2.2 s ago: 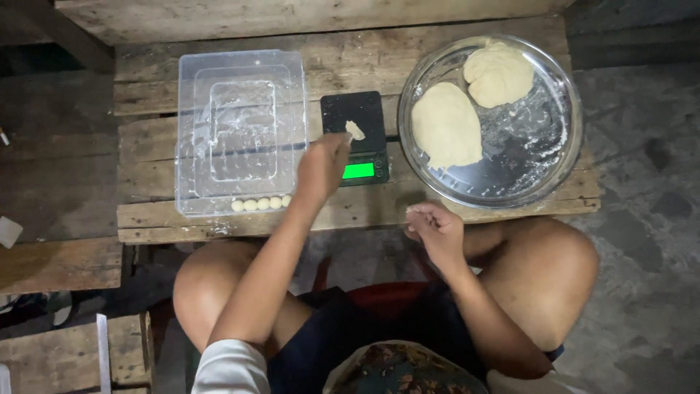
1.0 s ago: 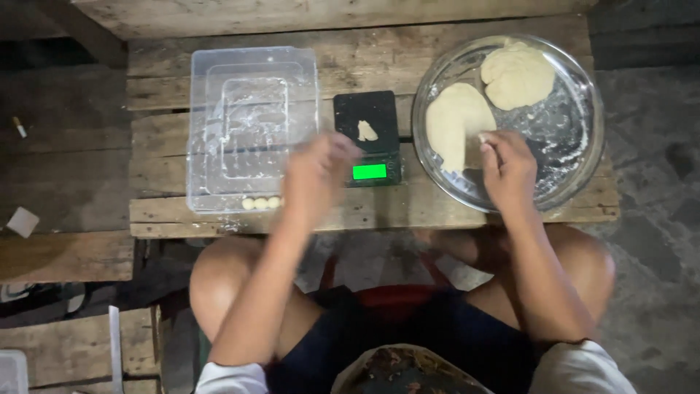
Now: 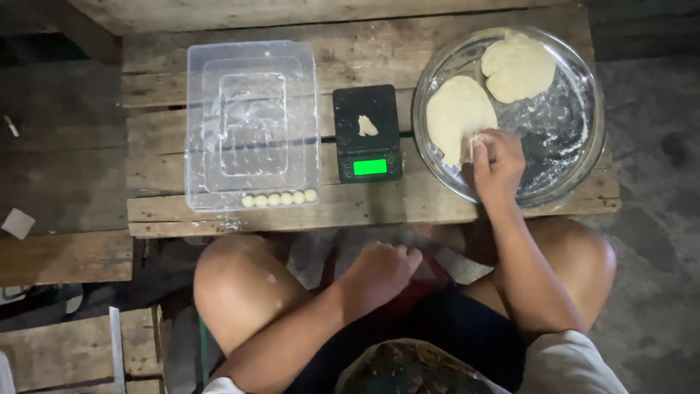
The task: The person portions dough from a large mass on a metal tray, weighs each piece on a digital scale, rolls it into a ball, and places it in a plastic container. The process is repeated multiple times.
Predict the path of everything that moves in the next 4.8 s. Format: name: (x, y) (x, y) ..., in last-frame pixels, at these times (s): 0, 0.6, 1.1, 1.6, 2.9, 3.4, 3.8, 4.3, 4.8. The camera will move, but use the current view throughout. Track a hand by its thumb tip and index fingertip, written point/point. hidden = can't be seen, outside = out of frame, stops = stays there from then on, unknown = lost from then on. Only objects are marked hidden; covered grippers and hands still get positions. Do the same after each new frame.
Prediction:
small dough piece: (366, 127) (366, 127) (366, 127) (366, 127) (391, 108) (440, 216) hidden hidden hidden
left hand: (406, 268)/(401, 265) (403, 274)/(401, 289) (402, 268)/(409, 291) (414, 305)/(419, 294) (404, 219)/(399, 220) (411, 204)/(430, 205) (407, 222)/(416, 204) (338, 269)/(356, 203) (371, 210)/(411, 191)
right hand: (476, 139)/(480, 139) (477, 132)/(482, 137) (464, 140)/(472, 140) (464, 136)/(470, 141) (392, 111)/(403, 95) (419, 239)/(451, 206) (408, 245)/(423, 193) (374, 259)/(394, 200) (369, 313)/(388, 213)

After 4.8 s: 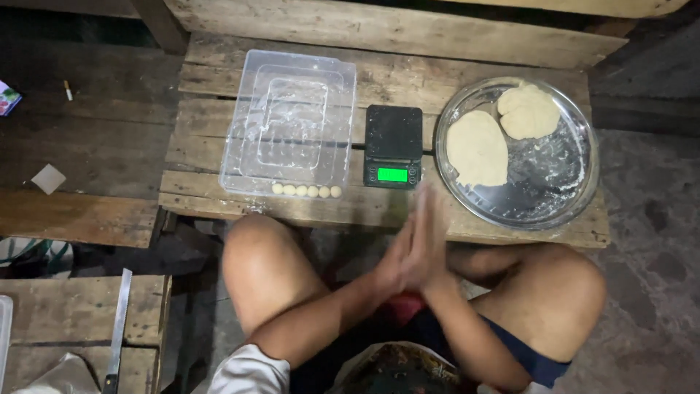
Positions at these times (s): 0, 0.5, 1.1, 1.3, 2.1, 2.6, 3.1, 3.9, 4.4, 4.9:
left hand: (406, 194)/(436, 190) (419, 210)/(417, 183) (402, 223)/(406, 176) (382, 230)/(391, 175) (414, 204)/(430, 203) (363, 240)/(369, 205) (421, 205)/(432, 196) (412, 226)/(421, 201) (408, 214)/(435, 209) (404, 270)/(415, 214)
right hand: (389, 289)/(416, 203) (364, 285)/(380, 199) (354, 246)/(358, 163) (351, 271)/(345, 186) (392, 222)/(418, 176) (398, 227)/(411, 193) (419, 218)/(449, 178) (394, 250)/(423, 200) (366, 327)/(381, 243) (395, 254)/(411, 209)

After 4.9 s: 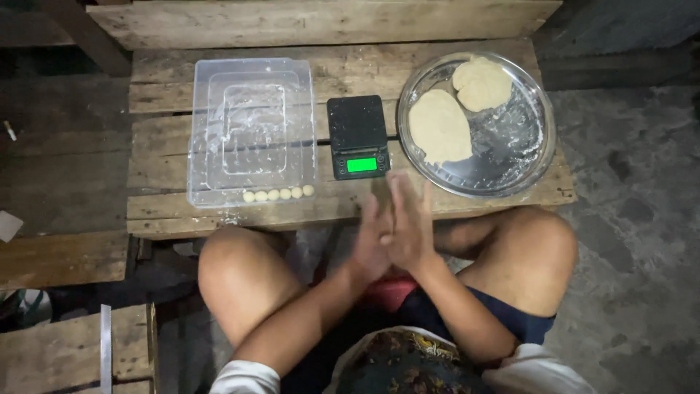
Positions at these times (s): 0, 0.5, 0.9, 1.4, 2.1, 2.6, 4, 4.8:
small dough piece: hidden hidden hidden hidden (361, 197) hidden hidden (237, 201)
left hand: (381, 253)/(383, 197) (361, 174)/(384, 172) (377, 182)/(389, 181) (393, 205)/(405, 202) (361, 194)/(367, 182) (218, 201)/(217, 195) (254, 218)/(253, 217) (307, 210)/(303, 219)
right hand: (373, 239)/(382, 193) (356, 290)/(354, 208) (365, 286)/(346, 213) (396, 226)/(395, 178) (462, 196)/(472, 162) (513, 181)/(510, 180) (483, 182)/(483, 174) (382, 207)/(391, 174)

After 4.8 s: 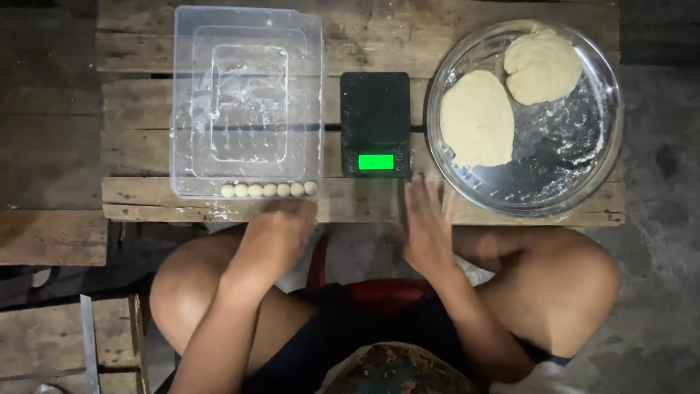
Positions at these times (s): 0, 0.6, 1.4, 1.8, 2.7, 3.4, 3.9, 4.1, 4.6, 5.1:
left hand: (306, 226)/(300, 234) (314, 231)/(306, 226) (318, 237)/(310, 220) (318, 233)/(306, 211) (318, 239)/(314, 212) (341, 244)/(334, 224) (339, 245)/(330, 226) (337, 237)/(329, 220) (341, 238)/(335, 219) (345, 230)/(341, 226)
right hand: (395, 219)/(411, 183) (339, 209)/(340, 177) (331, 220)/(329, 179) (319, 174)/(320, 122) (378, 215)/(398, 180) (380, 200)/(399, 161) (379, 198)/(399, 161) (380, 198)/(399, 161) (383, 191)/(398, 161) (464, 171)/(465, 173)

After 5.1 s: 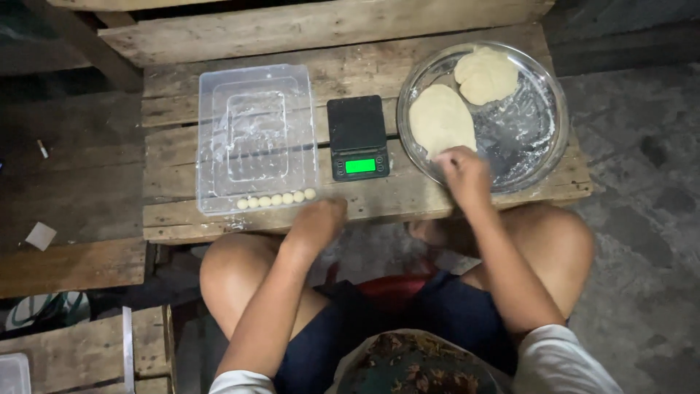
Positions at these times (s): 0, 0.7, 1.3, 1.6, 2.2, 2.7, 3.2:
small dough piece: hidden hidden hidden hidden hidden (466, 165) (437, 148)
left hand: (340, 219)/(338, 218) (436, 280)/(441, 266) (429, 236)/(453, 201) (427, 224)/(444, 188) (434, 231)/(438, 187) (434, 235)/(439, 189) (435, 233)/(438, 202)
right hand: (433, 158)/(435, 160) (430, 162)/(432, 159) (440, 154)/(441, 150) (438, 154)/(439, 143) (439, 155)/(435, 153) (467, 161)/(465, 153) (449, 154)/(464, 120)

